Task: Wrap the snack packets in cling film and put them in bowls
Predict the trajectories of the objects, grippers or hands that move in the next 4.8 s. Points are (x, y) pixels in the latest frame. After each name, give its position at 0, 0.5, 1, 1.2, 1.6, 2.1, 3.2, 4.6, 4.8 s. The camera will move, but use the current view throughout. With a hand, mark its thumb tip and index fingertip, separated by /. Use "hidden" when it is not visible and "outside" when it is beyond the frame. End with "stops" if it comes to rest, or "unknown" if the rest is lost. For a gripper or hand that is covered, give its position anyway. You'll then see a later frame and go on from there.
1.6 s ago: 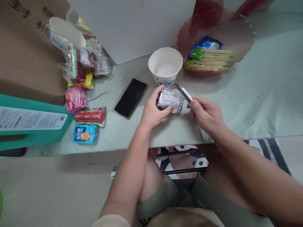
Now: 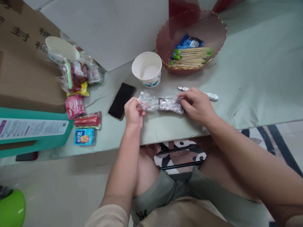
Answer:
dark brown snack packets: (170, 105) (167, 99) (165, 98) (170, 102) (169, 104) (169, 105) (166, 108) (189, 43) (195, 43)
clear cling film sheet: (160, 103) (162, 100) (160, 98) (165, 103) (169, 107) (169, 122) (162, 117) (170, 120) (170, 121)
left hand: (140, 103)/(138, 106) (133, 103)/(133, 106) (134, 92)/(137, 97) (128, 98)/(131, 102) (154, 117)/(152, 113) unknown
right hand: (181, 101)/(175, 98) (203, 90)/(199, 87) (190, 95)/(184, 92) (203, 96)/(198, 97) (191, 106)/(187, 107) (193, 126)/(191, 121) (167, 114)/(163, 106) (192, 42)/(190, 34) (191, 87)/(195, 68)

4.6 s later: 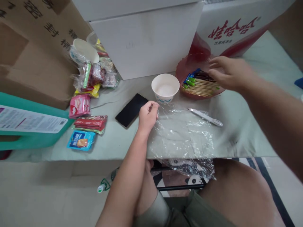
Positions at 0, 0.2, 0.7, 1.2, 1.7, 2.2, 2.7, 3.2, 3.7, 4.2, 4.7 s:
clear cling film sheet: (182, 137) (182, 138) (185, 137) (187, 133) (185, 133) (186, 132) (187, 131) (187, 131) (183, 132) (177, 136) (179, 144)
left hand: (157, 103)/(159, 108) (159, 102)/(160, 108) (163, 104)/(159, 110) (162, 105)/(159, 109) (163, 108)/(159, 112) (164, 112)/(159, 110) (168, 123)/(165, 114) (166, 119)/(162, 103) (165, 110)/(149, 91) (158, 112)/(159, 111) (153, 144)/(153, 146)
right hand: (212, 77)/(211, 71) (206, 111)/(211, 96) (209, 115)/(207, 115) (216, 109)/(213, 109) (217, 109)/(215, 110) (219, 109)/(217, 108) (223, 108)/(221, 108) unknown

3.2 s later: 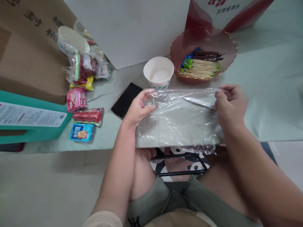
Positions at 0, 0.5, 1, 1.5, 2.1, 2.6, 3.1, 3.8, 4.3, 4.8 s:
clear cling film sheet: (181, 119) (176, 120) (169, 124) (173, 132) (174, 134) (169, 127) (178, 127) (185, 119) (183, 129) (182, 129)
left hand: (158, 108)/(154, 91) (158, 98)/(140, 79) (150, 100)/(150, 100) (147, 133)/(147, 135) (151, 114)/(148, 115) (151, 112)/(142, 105) (155, 108)/(158, 100) (175, 118)/(175, 113) (174, 119)/(169, 109) (173, 117)/(168, 114)

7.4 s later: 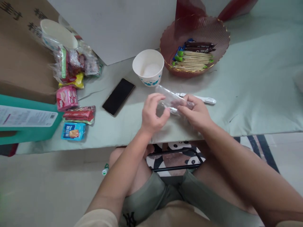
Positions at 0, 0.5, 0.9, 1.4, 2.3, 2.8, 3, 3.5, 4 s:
clear cling film sheet: (172, 101) (177, 109) (182, 79) (147, 73) (148, 69) (148, 66) stops
red and green snack stick packets: (63, 64) (63, 64) (63, 64) (63, 64) (66, 73) (114, 98) (146, 115) (152, 118) (145, 124)
clear cling film sheet: hidden hidden hidden (28, 70) (32, 74) (91, 97) (127, 111) (148, 112) (138, 120)
small film-wrapped reddish snack bundle: (76, 61) (76, 61) (76, 61) (76, 61) hidden hidden (142, 114) hidden hidden
left hand: (166, 108)/(164, 99) (169, 106)/(170, 105) (143, 95)/(142, 96) (101, 93)/(101, 95) (89, 98)/(90, 99) (105, 89)/(119, 90) (134, 98)/(145, 95) (150, 100)/(151, 96) (143, 102)/(146, 101)
right hand: (177, 108)/(185, 108) (176, 112)/(181, 111) (172, 87)/(178, 87) (117, 54)/(117, 51) (69, 72)/(52, 66) unknown

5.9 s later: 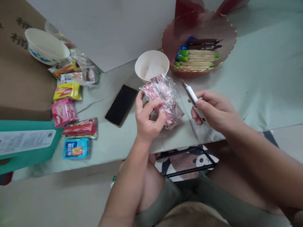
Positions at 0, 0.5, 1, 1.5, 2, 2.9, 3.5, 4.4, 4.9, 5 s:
white utility knife: (194, 98) (178, 108) (195, 95) (204, 104) stops
red and green snack stick packets: hidden (159, 97) (139, 95) (165, 103) (160, 107) (164, 100) (184, 92) (181, 113) (185, 118) (186, 120)
clear cling film sheet: hidden (160, 94) (138, 93) (166, 101) (171, 106) (163, 97) (177, 93) (176, 121) (186, 129) (187, 133)
right hand: (189, 101)/(191, 105) (174, 112)/(183, 122) (196, 99)/(199, 103) (182, 107)/(176, 103) (200, 100)/(203, 105) (179, 108)/(177, 85) (205, 100)/(203, 88) (201, 122)/(190, 116) (201, 128)/(198, 129) (202, 130)/(199, 131)

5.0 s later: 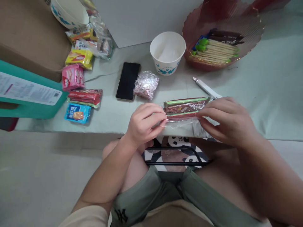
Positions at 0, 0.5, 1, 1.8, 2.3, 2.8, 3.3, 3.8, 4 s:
red and green snack stick packets: (186, 109) (181, 109) (181, 109) (180, 118) (183, 119) (222, 102) outside (231, 4) (231, 4)
clear cling film sheet: (184, 117) (178, 111) (185, 97) (177, 95) (175, 98) (174, 101) (174, 100) (171, 100) (173, 106)
left hand: (164, 120)/(166, 122) (154, 91)/(155, 93) (156, 76)/(153, 85) (154, 74)/(150, 84) (150, 71)/(147, 82) (137, 66)/(135, 76) (135, 65)/(135, 75) (142, 65)/(141, 77) (156, 77)/(148, 89)
right hand: (199, 118)/(195, 119) (205, 97)/(203, 97) (231, 76)/(240, 64) (181, 119)/(176, 112) (177, 120)/(179, 115) (201, 109)/(203, 100) (228, 6)/outside unknown

